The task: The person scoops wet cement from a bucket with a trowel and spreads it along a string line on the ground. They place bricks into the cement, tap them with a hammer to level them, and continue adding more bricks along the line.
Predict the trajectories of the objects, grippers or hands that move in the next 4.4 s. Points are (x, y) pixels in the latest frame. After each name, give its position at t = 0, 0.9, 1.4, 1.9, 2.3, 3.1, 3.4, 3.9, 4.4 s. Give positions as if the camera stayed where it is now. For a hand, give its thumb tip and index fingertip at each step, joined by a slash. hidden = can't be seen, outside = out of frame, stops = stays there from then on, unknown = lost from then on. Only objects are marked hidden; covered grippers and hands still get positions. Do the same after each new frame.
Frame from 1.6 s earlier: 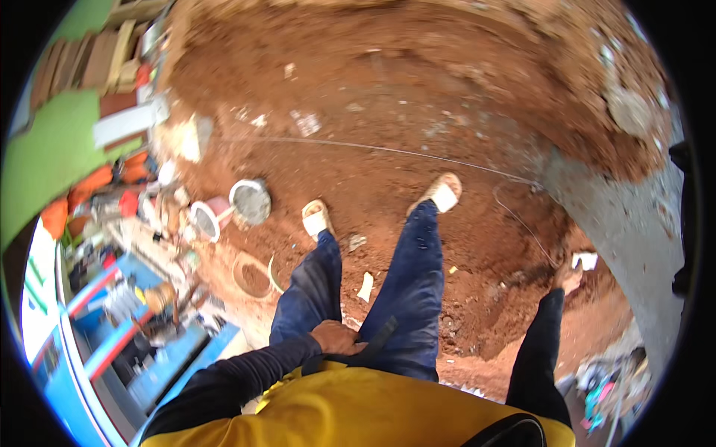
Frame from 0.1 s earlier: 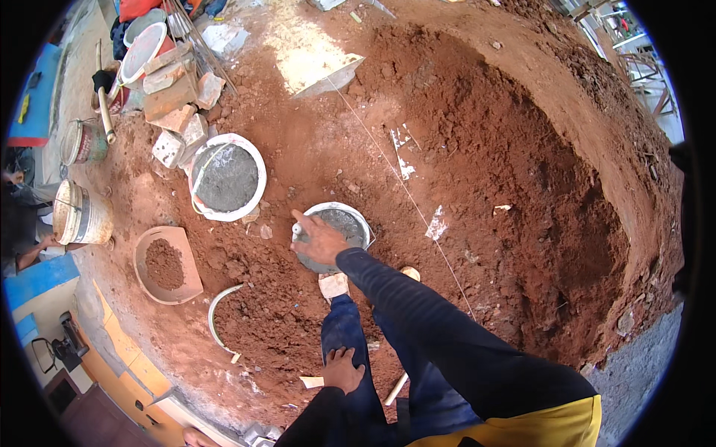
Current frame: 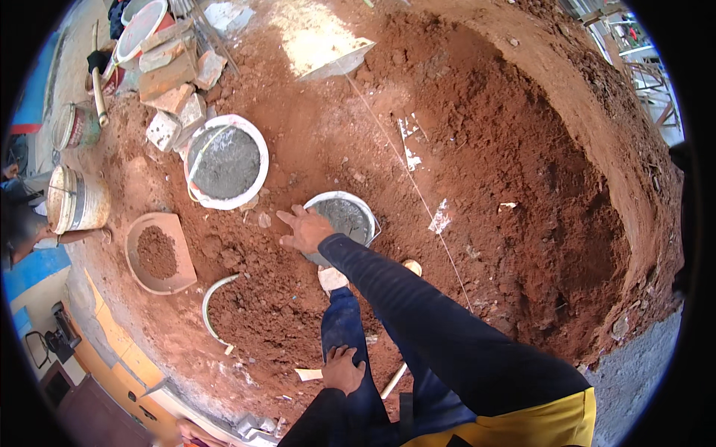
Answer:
metal trowel: hidden (358, 208) (338, 249) (335, 259) (340, 252) (342, 259) (371, 274) (467, 327) (502, 360)
left hand: (363, 363)/(353, 348) (356, 360)/(351, 350) (352, 360)/(348, 351) (351, 365)/(347, 355) (349, 366)/(345, 357) (344, 366)/(340, 358) (348, 362)/(344, 351) (320, 430)/(310, 426) (405, 422)/(394, 415)
right hand: (285, 242)/(284, 213) (388, 222)/(400, 223) (338, 243)/(344, 257) (327, 258)/(330, 272) (334, 259)/(345, 258) (353, 271)/(355, 267) (379, 291)/(380, 287) (461, 353)/(456, 350) (495, 372)/(487, 372)

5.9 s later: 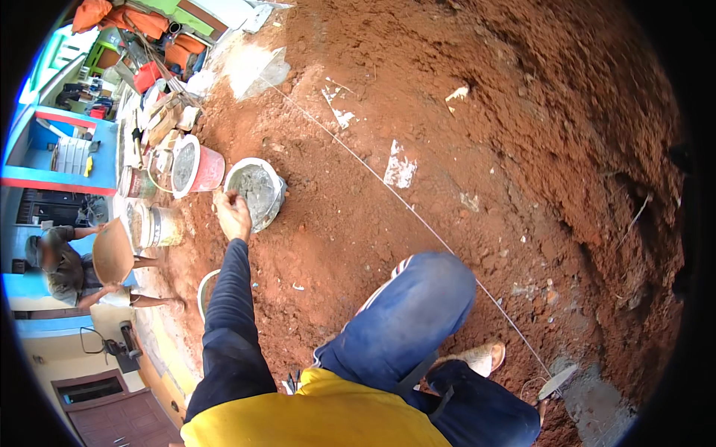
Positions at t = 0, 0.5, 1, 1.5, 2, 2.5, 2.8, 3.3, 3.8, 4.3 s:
metal trowel: (556, 383) (568, 364) (591, 274) (398, 217) (385, 270) (380, 260) (416, 272) (569, 349) (567, 353) (587, 369)
small white-rimmed cement bucket: (256, 193) (254, 191) (292, 210) (356, 239) (369, 233) (368, 234) (376, 229) stops
left hand: (239, 197)/(233, 193) (275, 181)/(265, 178) (228, 179)/(223, 196) (300, 218)/(313, 217) (330, 220)/(339, 218) (314, 222)/(321, 220) (296, 203)/(297, 207) (452, 163)/(445, 143) (538, 219)/(534, 195) (321, 209)/(316, 212)
right hand: (551, 397)/(544, 396) (551, 387)/(546, 394) (593, 317)/(582, 326) (435, 242)/(445, 236) (390, 275)/(406, 282) (388, 280)/(395, 278) (429, 297)/(432, 295) (567, 379)/(564, 383) (558, 372)/(557, 378) (580, 392)/(581, 396)

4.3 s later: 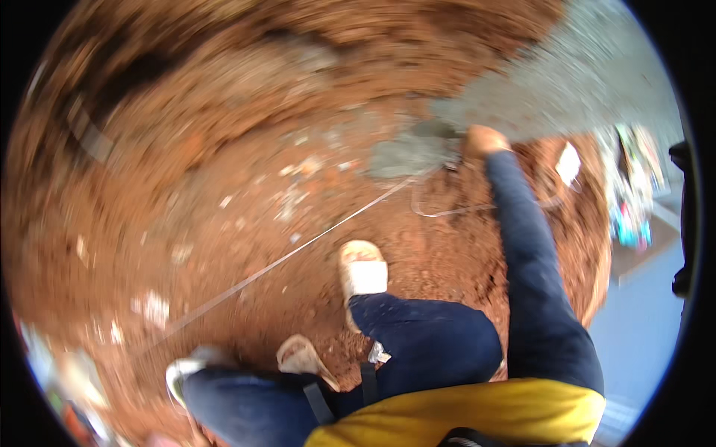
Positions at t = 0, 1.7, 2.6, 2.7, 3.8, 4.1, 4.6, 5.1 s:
metal trowel: (441, 132) (266, 301) (426, 151) (427, 152) (305, 200) (184, 365) (222, 372) (246, 316)
small white-rimmed cement bucket: (192, 371) (192, 371) (192, 371) (192, 371) (192, 371) (218, 377) (215, 376) (216, 387)
left hand: (189, 410)/(195, 406) (169, 399)/(172, 399) (196, 269)/(179, 246) (197, 271)/(181, 248) (207, 415)/(204, 412) (225, 412)/(229, 412) (227, 404)/(234, 415) (221, 418)/(228, 419)
right hand: (468, 147)/(475, 143) (311, 305)/(325, 308) (421, 161)/(413, 169) (421, 159)/(411, 165) (346, 231)/(350, 229) (210, 350)/(206, 338) (232, 374)/(242, 358) (277, 310)/(282, 298)

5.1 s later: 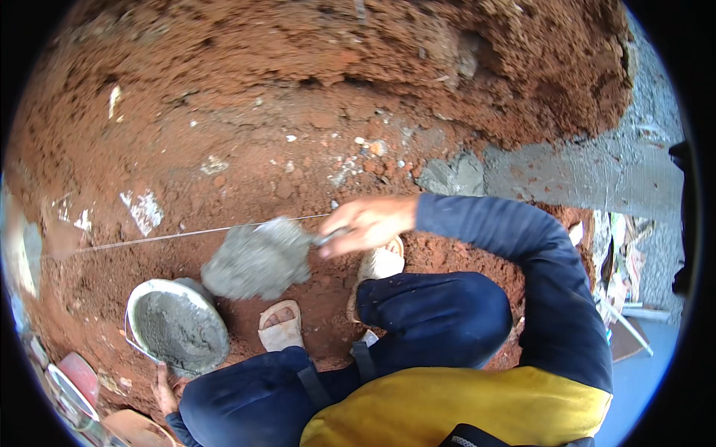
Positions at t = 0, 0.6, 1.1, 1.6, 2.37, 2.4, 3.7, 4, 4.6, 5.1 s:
metal trowel: (280, 248) (455, 178) (454, 161) (306, 207) (84, 359) (88, 359) (159, 398) (136, 411) outside (512, 413)
orange and white brick piece: hidden hidden hidden hidden hidden hidden (51, 351) (50, 350) hidden (192, 355)
left hand: (160, 365)/(165, 368) (148, 245)/(117, 217) (289, 244)/(266, 184) outside (82, 411)/(93, 416) (81, 408)/(94, 413) (45, 351)/(35, 337) (45, 359)/(37, 343) unknown
right hand: (326, 252)/(325, 246) (477, 189)/(483, 185) (477, 173)/(484, 168) (361, 221)/(370, 219) (83, 402)/(96, 405) (89, 405)/(101, 409) outside outside outside (499, 439)/(490, 439)

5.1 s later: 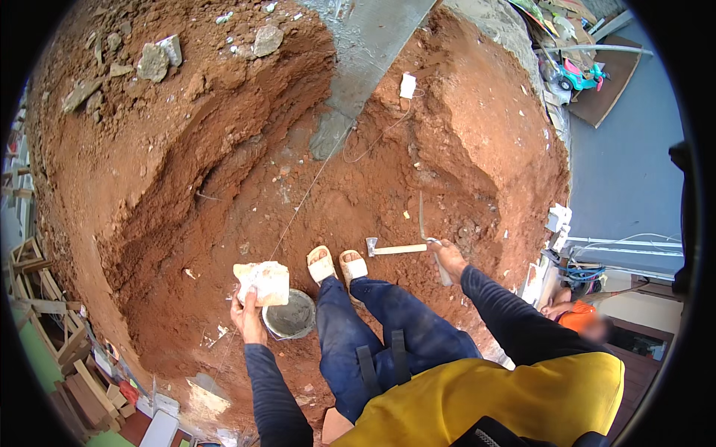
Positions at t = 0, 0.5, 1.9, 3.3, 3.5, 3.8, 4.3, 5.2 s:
metal trowel: (424, 227) (410, 186) (396, 127) (351, 90) (351, 94) (362, 94) (361, 91) (351, 92)
orange and white brick piece: (262, 283) (303, 150) (335, 126) stops
left hand: (252, 290)/(245, 284) (294, 142)/(292, 146) (328, 119)/(320, 119) (329, 122)/(320, 121) (330, 124)/(321, 120) (328, 132)/(320, 123) (330, 130)/(322, 124) (329, 125)/(321, 122)
right hand: (429, 246)/(430, 249) (422, 210)/(424, 219) (365, 121)/(365, 114) (338, 107)/(333, 102) (342, 114)/(343, 111) (342, 113)/(341, 107) (338, 111)/(338, 108) (335, 107)/(335, 106)

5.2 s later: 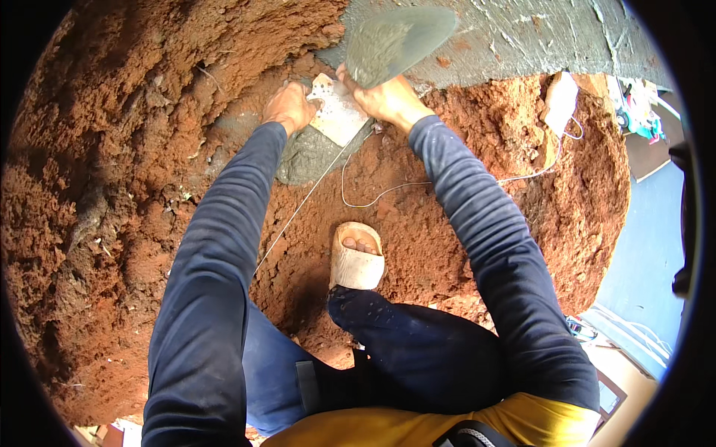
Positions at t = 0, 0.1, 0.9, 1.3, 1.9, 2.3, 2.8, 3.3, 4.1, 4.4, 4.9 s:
metal trowel: (394, 45) (418, 39) (403, 50) (439, 39) (393, 34) (380, 40) (422, 197) (452, 355) (264, 392) (271, 394) (250, 396)
small white-rimmed cement bucket: hidden hidden hidden hidden hidden hidden (247, 400) (247, 400) (247, 400) (244, 406) (237, 426)
left hand: (319, 104)/(304, 93) (320, 105)/(305, 93) (324, 104)/(304, 93) (325, 104)/(303, 94) (324, 103)/(301, 89) (323, 104)/(301, 88) (224, 323)/(215, 305) outside (260, 411)/(260, 406) (264, 406)/(265, 402) (254, 422)/(254, 415)
right hand: (343, 74)/(343, 67) (346, 73)/(345, 67) (348, 72)/(348, 64) (341, 68)/(344, 61) (333, 65)/(334, 59) (333, 68)/(342, 67) (428, 267)/(452, 267) (450, 395)/(456, 387) (283, 401)/(283, 390) (280, 405)/(283, 385) (279, 416)/(286, 395)

